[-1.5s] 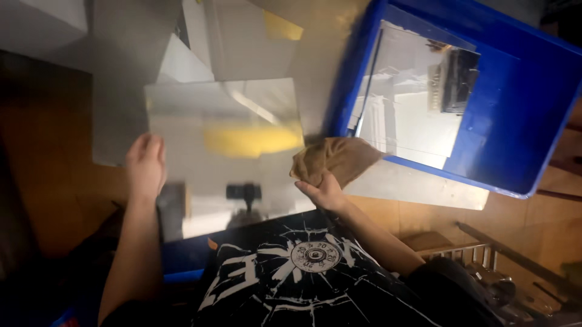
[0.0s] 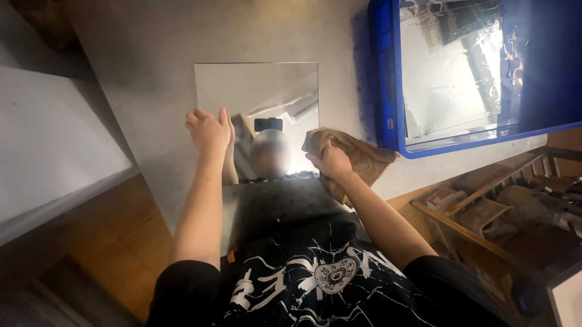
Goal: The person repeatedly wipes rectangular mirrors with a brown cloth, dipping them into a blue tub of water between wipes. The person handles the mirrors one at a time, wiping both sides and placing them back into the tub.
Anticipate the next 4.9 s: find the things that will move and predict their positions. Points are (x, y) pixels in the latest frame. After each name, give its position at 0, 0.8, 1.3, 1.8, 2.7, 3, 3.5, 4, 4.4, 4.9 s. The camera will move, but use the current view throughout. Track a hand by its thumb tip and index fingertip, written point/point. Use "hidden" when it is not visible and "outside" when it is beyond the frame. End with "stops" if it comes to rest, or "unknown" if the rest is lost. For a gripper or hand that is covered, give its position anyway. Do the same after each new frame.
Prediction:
brown cloth: (353, 159) (379, 162) (428, 155) (560, 125) (448, 135) (451, 132) (446, 132) stops
rectangular mirror: (259, 123) (234, 150) stops
rectangular mirror with blue back: (452, 77) (452, 77) (452, 77) (452, 77) (452, 77) (452, 77) (362, 89) (365, 89) (360, 93) (353, 102)
left hand: (223, 110)/(201, 115) (295, 144)/(285, 125) (407, 160)/(424, 144) (387, 109)/(372, 97) (330, 106)/(326, 111) (326, 100)/(319, 104) (325, 93)/(324, 99) (327, 97)/(320, 100) (319, 102)/(316, 103) (304, 113)/(299, 106)
right hand: (307, 157)/(328, 146) (393, 152)/(377, 154) (461, 179)/(485, 134) (576, 120)/(558, 113) (457, 122)/(443, 122) (459, 121)/(447, 117) (454, 124)/(446, 117) (452, 127)/(444, 120) (456, 126)/(447, 120) (451, 126)/(443, 119)

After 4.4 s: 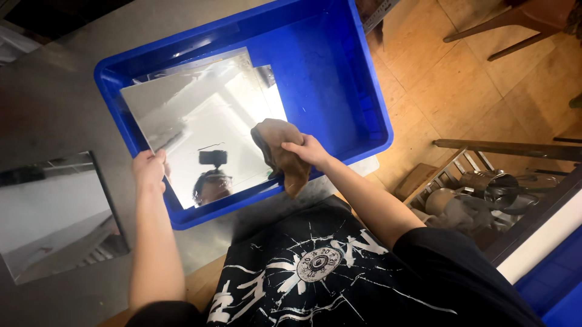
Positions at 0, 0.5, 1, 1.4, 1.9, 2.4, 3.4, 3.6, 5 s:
brown cloth: (285, 154) (287, 151) (315, 136) (363, 131) (370, 132) (375, 127) (281, 55) (295, 101) (291, 158)
rectangular mirror with blue back: (200, 132) (173, 156) (189, 215) (284, 148) (298, 158) (308, 168) (315, 121) (306, 117) (319, 123)
left hand: (162, 150)/(161, 152) (129, 169)/(126, 163) (170, 160)/(154, 152) (251, 114)/(245, 104) (270, 127)/(259, 115) (276, 148)/(252, 97) (282, 152)/(262, 100) (274, 153)/(255, 103) (269, 121)/(256, 101)
right hand: (284, 143)/(287, 137) (285, 143)/(286, 137) (320, 131)/(316, 125) (371, 130)/(364, 124) (390, 123)/(378, 115) (402, 120)/(378, 111) (288, 71)/(292, 41) (294, 95)/(301, 74) (297, 174)/(301, 147)

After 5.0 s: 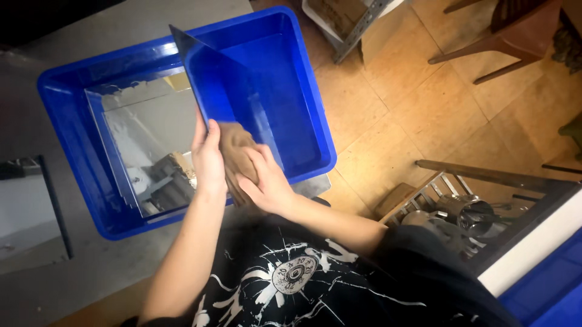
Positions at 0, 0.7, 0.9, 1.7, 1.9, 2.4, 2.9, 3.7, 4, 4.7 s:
brown cloth: (240, 156) (260, 174) (232, 163) (118, 77) (8, 162) (165, 143) (156, 138) (62, 193) (28, 211) outside
rectangular mirror with blue back: (218, 114) (209, 127) (194, 131) (81, 200) (72, 207) (66, 227) (20, 235) outside (119, 228) (89, 207)
left hand: (210, 117)/(201, 96) (213, 126)/(221, 120) (194, 129)/(205, 124) (124, 279)/(108, 243) (94, 283)/(87, 262) (47, 305)/(51, 290) outside/(16, 315) outside (36, 218)/(75, 206) (67, 254)/(73, 227)
right hand: (246, 173)/(251, 146) (263, 183)/(262, 159) (244, 177)/(247, 152) (132, 109)/(127, 76) (87, 177)/(58, 152) (179, 172)/(172, 152) (165, 152)/(159, 130) (61, 206)/(40, 190) (84, 209)/(32, 235) (16, 215)/outside

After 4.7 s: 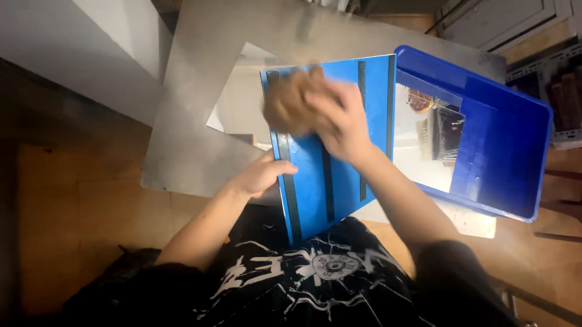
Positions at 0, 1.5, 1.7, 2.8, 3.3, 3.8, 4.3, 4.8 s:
brown cloth: (296, 102) (341, 128) (324, 75) (378, 106) (380, 161) (366, 184) (310, 175) (296, 169)
rectangular mirror with blue back: (329, 145) (278, 118) (290, 113) (280, 149) (283, 145) (293, 152) (261, 146) (256, 126)
left hand: (292, 166)/(301, 151) (274, 166)/(276, 150) (287, 175)/(292, 163) (203, 148)/(227, 145) (205, 126)/(216, 121) (218, 122)/(232, 128) (220, 116)/(203, 112) (213, 110)/(196, 110)
right hand: (321, 120)/(312, 99) (343, 125)/(350, 107) (321, 86)/(336, 64) (369, 128)/(392, 104) (373, 144)/(370, 135) (348, 150)/(349, 155) (307, 150)/(311, 153) (295, 143)/(309, 138)

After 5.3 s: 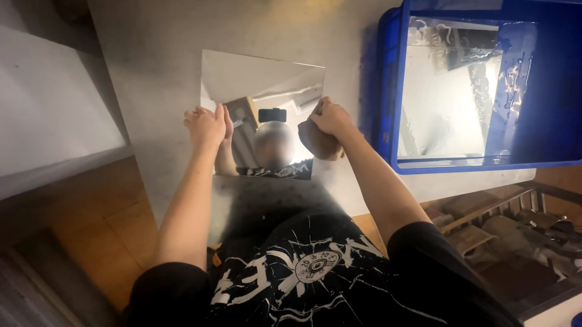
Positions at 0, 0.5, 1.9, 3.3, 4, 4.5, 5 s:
brown cloth: (322, 139) (269, 118) (301, 89) (474, 227) (545, 224) (566, 188) (566, 157)
rectangular mirror with blue back: (262, 115) (279, 96) stops
rectangular mirror: (450, 98) (450, 98) (450, 98) (450, 98) (450, 98) (437, 93) outside
left hand: (219, 108)/(202, 113) (212, 146)/(212, 141) (219, 139)/(214, 134) (479, 201)/(482, 194) (366, 84)/(353, 80) (352, 118)/(341, 118) (419, 150)/(406, 145)
right hand: (311, 117)/(321, 104) (274, 134)/(276, 110) (317, 76)/(314, 63) (534, 239)/(512, 224) (579, 232)/(562, 213) outside/(567, 167) outside/(562, 136)

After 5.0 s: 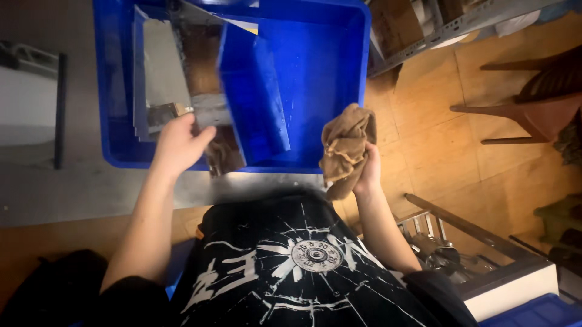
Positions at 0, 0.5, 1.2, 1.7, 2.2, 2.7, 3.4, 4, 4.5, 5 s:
brown cloth: (346, 150) (344, 156) (317, 116) outside outside (278, 36) (252, 97) (250, 113) (302, 117) hidden
rectangular mirror: (218, 91) (269, 116) (218, 102) (204, 106) outside outside outside hidden hidden (256, 4)
left hand: (210, 129)/(205, 125) (232, 107)/(223, 63) (204, 144)/(197, 105) (208, 160)/(213, 115) (193, 152)/(187, 95) (189, 137)/(181, 81) (205, 123)/(196, 68) (217, 87)/(197, 31) (200, 86)/(184, 29) (158, 79)/(196, 42)
right hand: (362, 141)/(343, 132) (362, 148)/(340, 138) (318, 131)/(314, 113) (216, 36)/outside outside (263, 71)/(269, 48) (247, 137)/(244, 120) (247, 147)/(244, 131) (326, 89)/(308, 88) (354, 84)/(338, 78)

